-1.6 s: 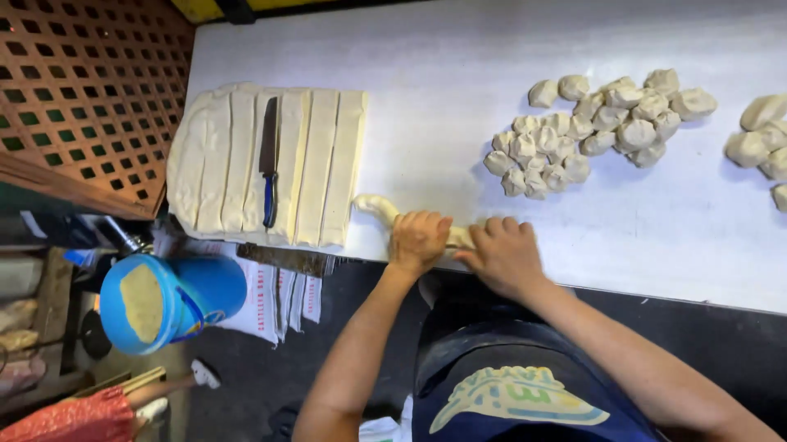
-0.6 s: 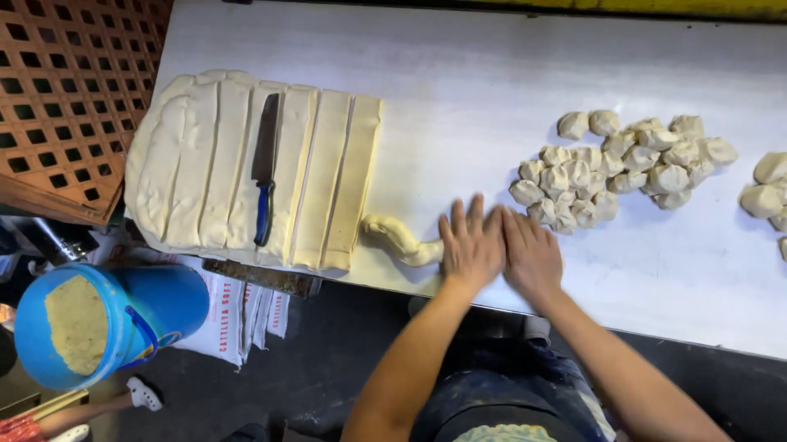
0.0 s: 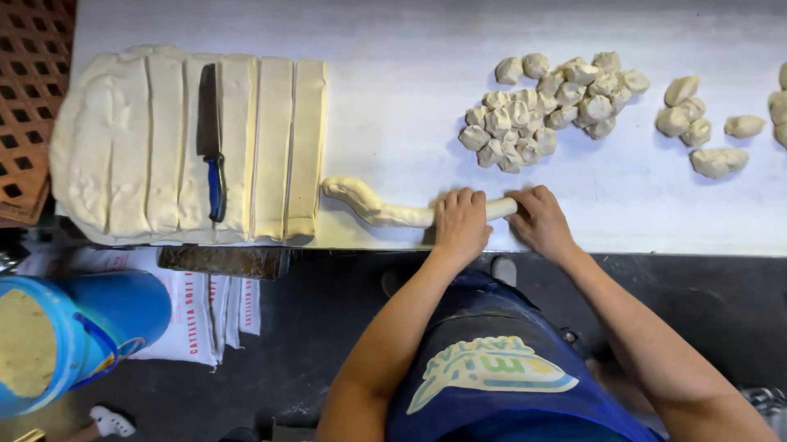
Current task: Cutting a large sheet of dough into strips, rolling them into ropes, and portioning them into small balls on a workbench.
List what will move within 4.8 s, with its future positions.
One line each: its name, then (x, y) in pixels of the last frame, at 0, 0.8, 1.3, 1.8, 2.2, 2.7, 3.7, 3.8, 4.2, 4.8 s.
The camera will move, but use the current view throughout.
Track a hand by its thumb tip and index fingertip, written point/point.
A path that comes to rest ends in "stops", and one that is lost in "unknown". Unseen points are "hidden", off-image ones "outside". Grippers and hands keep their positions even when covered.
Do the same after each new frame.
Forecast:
dough rope: (424, 216) (425, 212) (400, 212) (404, 208) (393, 210) (394, 206) (381, 205) (379, 197) (389, 202) (463, 207)
left hand: (489, 228)/(482, 196) (500, 204)/(494, 201) (459, 207)/(457, 193) (478, 187)/(472, 186) (447, 203)/(441, 186) (462, 185)/(455, 186) (446, 180)/(442, 188) (447, 168)/(438, 174) (390, 217)/(372, 187) (462, 194)/(456, 167)
right hand: (506, 217)/(508, 192) (506, 181)/(505, 192) (507, 159)/(509, 155) (491, 199)/(494, 200) (495, 152)/(495, 148) (468, 189)/(471, 201) (462, 232)/(466, 238) (494, 259)/(503, 259) (430, 222)/(423, 184) (463, 226)/(465, 188)

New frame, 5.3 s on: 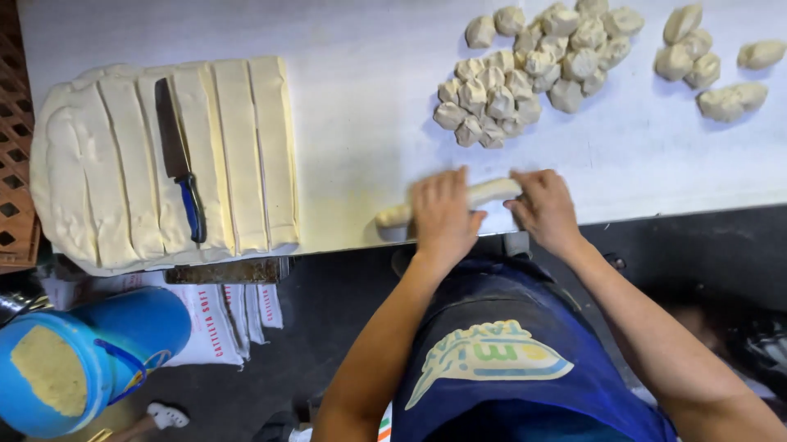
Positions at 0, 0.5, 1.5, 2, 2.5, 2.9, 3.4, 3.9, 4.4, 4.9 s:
dough rope: (453, 203) (428, 204) (417, 200) (418, 203) (403, 211) (412, 176) (426, 203) (456, 192) (462, 199) (416, 199)
left hand: (477, 211)/(457, 171) (463, 210)/(458, 178) (445, 213)/(438, 180) (462, 203)/(438, 165) (427, 213)/(422, 192) (468, 197)/(437, 161) (418, 220)/(414, 196) (457, 181)/(456, 184) (464, 218)/(454, 187) (415, 221)/(411, 187)
right hand: (509, 198)/(517, 166) (475, 171)/(473, 185) (450, 173)/(452, 183) (500, 221)/(503, 196) (425, 179)/(430, 187) (513, 209)/(516, 185) (440, 203)/(438, 185) (477, 210)/(479, 214) (474, 186)/(462, 183) (420, 184)/(418, 188)

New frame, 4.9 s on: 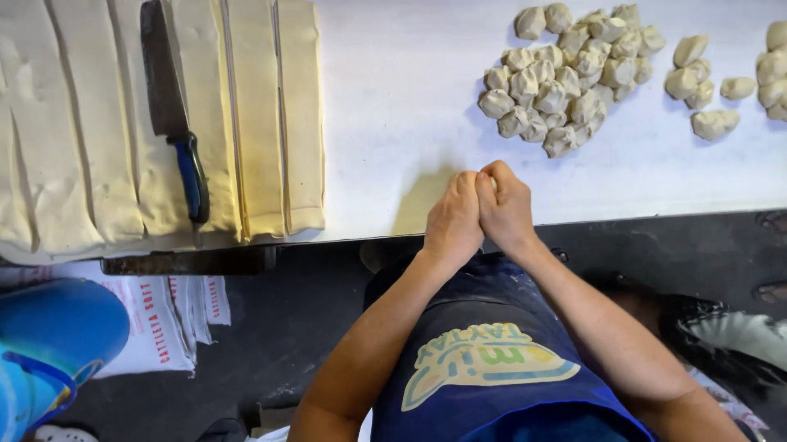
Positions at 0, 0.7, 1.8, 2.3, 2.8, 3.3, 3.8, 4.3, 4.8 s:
dough rope: (477, 190) (442, 178) hidden hidden hidden hidden hidden hidden hidden
dough strip: (301, 117) (301, 117) (295, 101) (337, 142) (388, 177) (468, 194) (450, 187) (455, 180) (441, 213)
left hand: (473, 214)/(477, 178) (473, 176)/(439, 170) (247, 92)/(258, 95) (380, 83)/(383, 93) (257, 234)/(223, 108) (426, 199)/(421, 167) (415, 171)/(396, 147) (473, 187)/(455, 158) (492, 210)/(481, 184)
right hand: (483, 176)/(477, 179) (573, 155)/(590, 120) (282, 12)/(286, 6) (317, 165)/(337, 110) (482, 274)/(440, 257) (440, 227)/(438, 188) (412, 203)/(420, 156) (485, 217)/(496, 161) (504, 231)/(507, 192)

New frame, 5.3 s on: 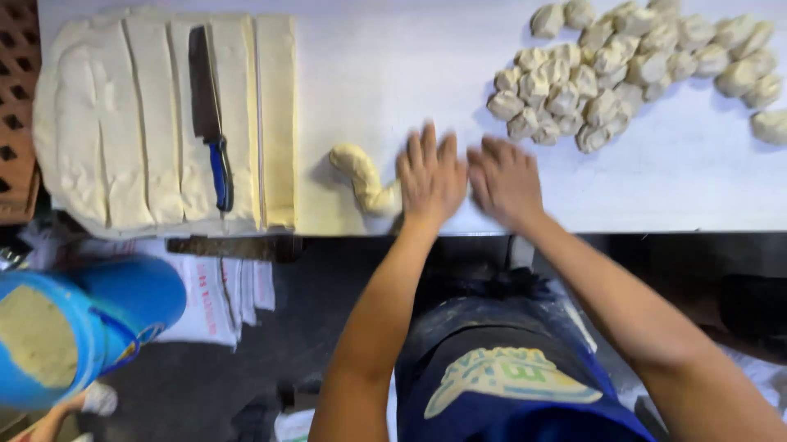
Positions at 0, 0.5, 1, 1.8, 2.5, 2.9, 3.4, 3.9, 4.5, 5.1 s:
dough strip: (418, 193) (416, 193) (425, 200) (400, 205) (387, 205) (381, 204) (379, 209) (374, 202) (385, 197) (384, 195)
small dough ball: hidden hidden hidden hidden hidden hidden hidden hidden (469, 271) (484, 114)
left hand: (463, 160)/(451, 134) (497, 211)/(492, 185) (518, 183)/(508, 185) (492, 195)/(485, 182) (460, 202)/(452, 175) (475, 174)/(454, 153) (454, 204)/(443, 185) (428, 202)/(414, 179) (459, 165)/(445, 153) (443, 196)/(437, 188)
right hand: (468, 175)/(472, 149) (516, 189)/(515, 173) (529, 188)/(524, 200) (491, 161)/(493, 171) (458, 167)/(460, 176) (472, 253)/(478, 238) (440, 168)/(447, 176) (450, 151)/(452, 131) (459, 272)/(455, 262) (435, 163)/(442, 169)

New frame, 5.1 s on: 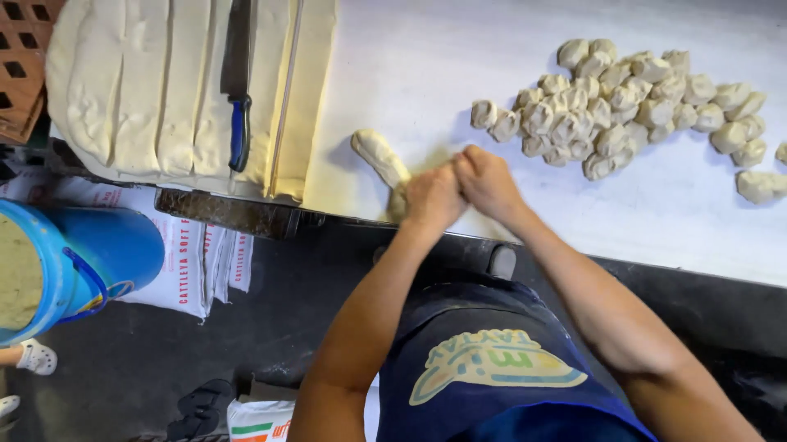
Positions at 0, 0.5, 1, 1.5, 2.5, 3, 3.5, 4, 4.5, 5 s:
dough strip: (400, 178) (418, 157) (490, 188) (488, 192) (483, 187) (482, 195) (474, 197) (488, 183) (483, 198) (505, 179)
left hand: (458, 188)/(453, 180) (461, 204)/(471, 145) (514, 214)/(507, 165) (514, 204)/(515, 175) (494, 203)/(493, 175) (521, 197)/(514, 152) (488, 213)/(490, 183) (528, 200)/(507, 153) (478, 213)/(479, 189) (510, 190)/(504, 182)
right hand: (455, 155)/(459, 163) (493, 142)/(492, 113) (528, 203)/(549, 164) (529, 168)/(524, 175) (505, 164)/(499, 179) (545, 239)/(561, 217) (493, 172)/(490, 185) (535, 227)/(549, 183) (496, 195)/(492, 188) (523, 171)/(520, 180)

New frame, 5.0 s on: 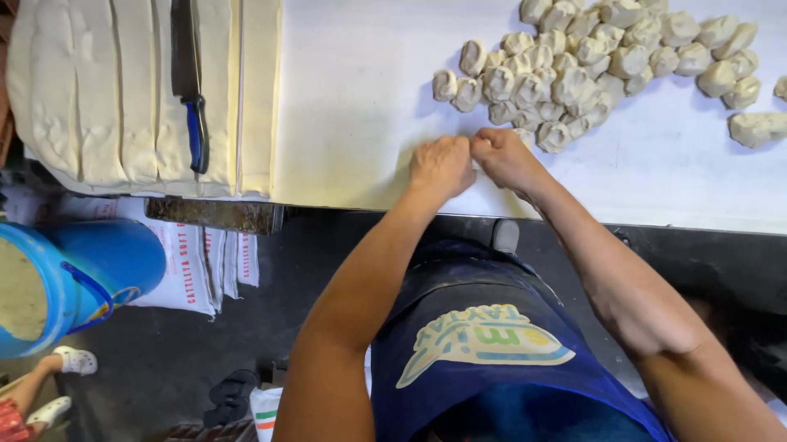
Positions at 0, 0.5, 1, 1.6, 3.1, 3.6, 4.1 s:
dough strip: (457, 157) (453, 185) (426, 171) (499, 145) hidden hidden hidden
dough strip: (258, 93) (258, 93) (258, 93) (258, 93) (275, 92) (268, 111) (256, 156)
left hand: (464, 167)/(458, 160) (439, 195)/(448, 150) (370, 167)/(386, 179) (457, 254)/(455, 258) (250, 134)/(269, 131) (272, 22)/(274, 27) (120, 78)/(121, 39)
right hand: (472, 146)/(473, 156) (455, 173)/(455, 149) (418, 155)/(416, 163) (465, 146)/(479, 142) (245, 1)/outside (255, 84)/(280, 39) (232, 215)/(226, 195)

